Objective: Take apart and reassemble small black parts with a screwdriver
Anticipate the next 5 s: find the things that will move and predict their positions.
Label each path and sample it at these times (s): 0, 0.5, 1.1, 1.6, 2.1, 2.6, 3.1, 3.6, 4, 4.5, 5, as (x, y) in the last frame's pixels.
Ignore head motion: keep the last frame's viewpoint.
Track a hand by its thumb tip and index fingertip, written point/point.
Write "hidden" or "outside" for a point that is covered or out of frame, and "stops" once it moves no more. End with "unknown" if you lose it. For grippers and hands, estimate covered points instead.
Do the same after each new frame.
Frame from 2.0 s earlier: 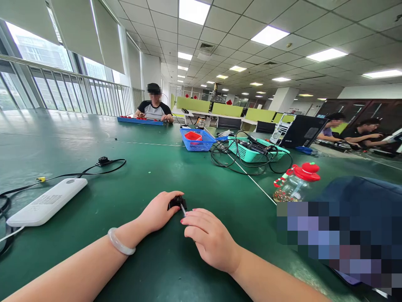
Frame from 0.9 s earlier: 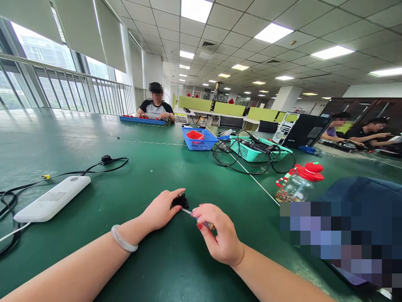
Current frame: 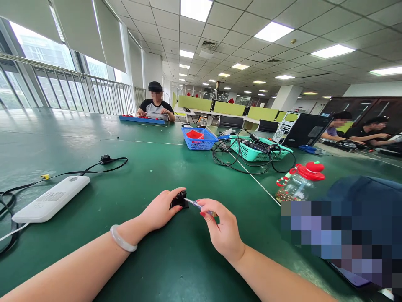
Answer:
small clear-handled screwdriver: (201, 207) (202, 207) (202, 203) (202, 203) (205, 201) (206, 204) (207, 205) (199, 219) (208, 211) (206, 207) (212, 196)
black square plastic housing: (179, 202) (180, 202) (180, 204) (180, 204) (181, 205) (183, 207) (184, 209) (187, 211) stops
small black insert module: (182, 195) (184, 193) (186, 189) (191, 187) stops
left hand: (181, 205)/(185, 190) (180, 206)/(185, 186) (181, 205)/(183, 186) (182, 208)/(186, 196) (182, 211)/(185, 194) (182, 215)/(189, 195) (183, 215)/(190, 197) (190, 220)/(196, 203) (189, 220)/(194, 205) (188, 211)/(195, 204) (173, 199)/(180, 198)
right hand: (206, 211)/(200, 214) (207, 210)/(201, 213) (206, 204)/(201, 201) (205, 204)/(201, 202) (207, 200)/(205, 199) (212, 203)/(209, 195) (211, 203)/(211, 194) (200, 220)/(194, 219) (212, 212)/(208, 209) (209, 207)/(206, 203) (217, 194)/(215, 192)

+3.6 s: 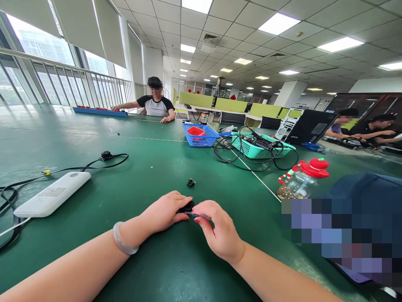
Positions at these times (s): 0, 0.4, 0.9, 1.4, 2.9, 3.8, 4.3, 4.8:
small clear-handled screwdriver: (199, 216) (208, 207) (206, 204) (212, 192) (204, 200) (204, 208) stops
black square plastic housing: (187, 207) (187, 210) (185, 205) (187, 207) (177, 203) (117, 255) (27, 253) (37, 249)
left hand: (190, 217)/(196, 200) (189, 216)/(194, 201) (188, 207)/(195, 200) (173, 196)/(180, 194) (184, 206)/(184, 200) (122, 261)/(131, 248) (24, 251)/(43, 236) (27, 237)/(45, 223)
right hand: (200, 216)/(194, 215) (212, 209)/(208, 205) (209, 203)/(206, 200) (218, 190)/(215, 188) (218, 185)/(216, 185) (214, 187)/(213, 187) stops

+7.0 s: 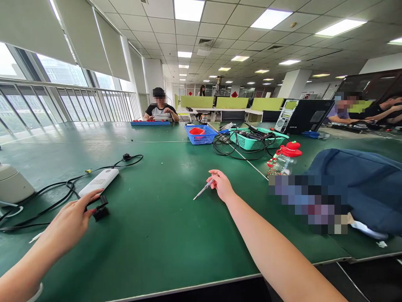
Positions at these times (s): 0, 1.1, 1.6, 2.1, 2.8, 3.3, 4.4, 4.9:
small clear-handled screwdriver: (203, 190) (204, 190) (218, 183) (212, 182) (208, 187) (206, 193) (203, 195) (202, 200)
black square plastic housing: (100, 213) (102, 210) (167, 194) (190, 192) stops
left hand: (96, 205)/(103, 190) (104, 209)/(108, 203) (169, 196)/(173, 186) (193, 195)/(196, 185) (192, 195)/(193, 186) stops
right hand: (210, 174)/(209, 172) (211, 173)/(210, 172) (223, 166)/(222, 168) (210, 172)/(210, 184) (202, 182)/(204, 192) (196, 189)/(202, 198) (194, 193)/(199, 200) (191, 197)/(197, 202)

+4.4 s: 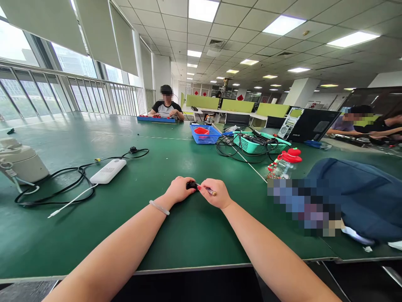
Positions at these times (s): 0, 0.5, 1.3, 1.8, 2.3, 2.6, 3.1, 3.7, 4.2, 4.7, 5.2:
small clear-handled screwdriver: (206, 190) (205, 194) (203, 196) (201, 199) (196, 205) (202, 194) (207, 186) (201, 197) (198, 201) (209, 185) (202, 197)
right hand: (199, 187)/(202, 194) (196, 190)/(201, 196) (192, 194)/(199, 199) (191, 195)/(197, 200) (186, 201)/(194, 203) (193, 190)/(198, 198) (200, 180)/(204, 191) (193, 192)/(198, 198) (188, 198)/(195, 200) (204, 177)/(207, 189) (193, 192)/(198, 197)

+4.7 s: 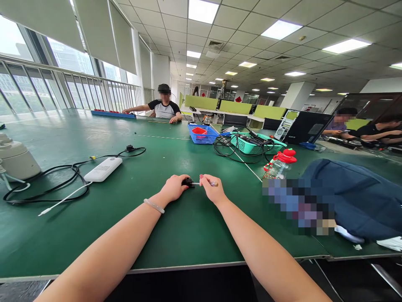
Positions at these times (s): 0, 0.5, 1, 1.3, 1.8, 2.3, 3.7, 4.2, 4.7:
small clear-handled screwdriver: (205, 184) (198, 197) (198, 197) (199, 196) (205, 184) (207, 179) (207, 179) (206, 178) (206, 182)
right hand: (200, 176)/(203, 188) (189, 191)/(194, 196) (188, 192)/(194, 196) (189, 191)/(194, 196) (196, 179)/(201, 188) (208, 169)/(207, 178) (211, 168)/(207, 178) (211, 167)/(208, 177) (208, 169)/(206, 183)

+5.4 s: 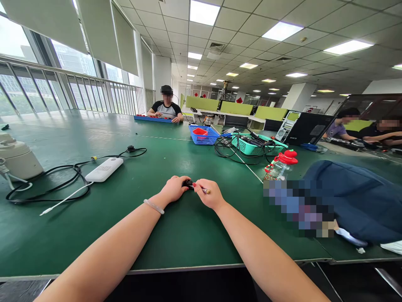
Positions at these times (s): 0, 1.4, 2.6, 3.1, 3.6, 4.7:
small clear-handled screwdriver: (201, 187) (201, 188) (202, 181) (206, 175) (204, 178) (197, 183)
right hand: (194, 183)/(197, 194) (194, 184)/(196, 193) (197, 181)/(198, 184) (203, 172)/(201, 176) (200, 174)/(198, 181) (195, 182)/(196, 185)

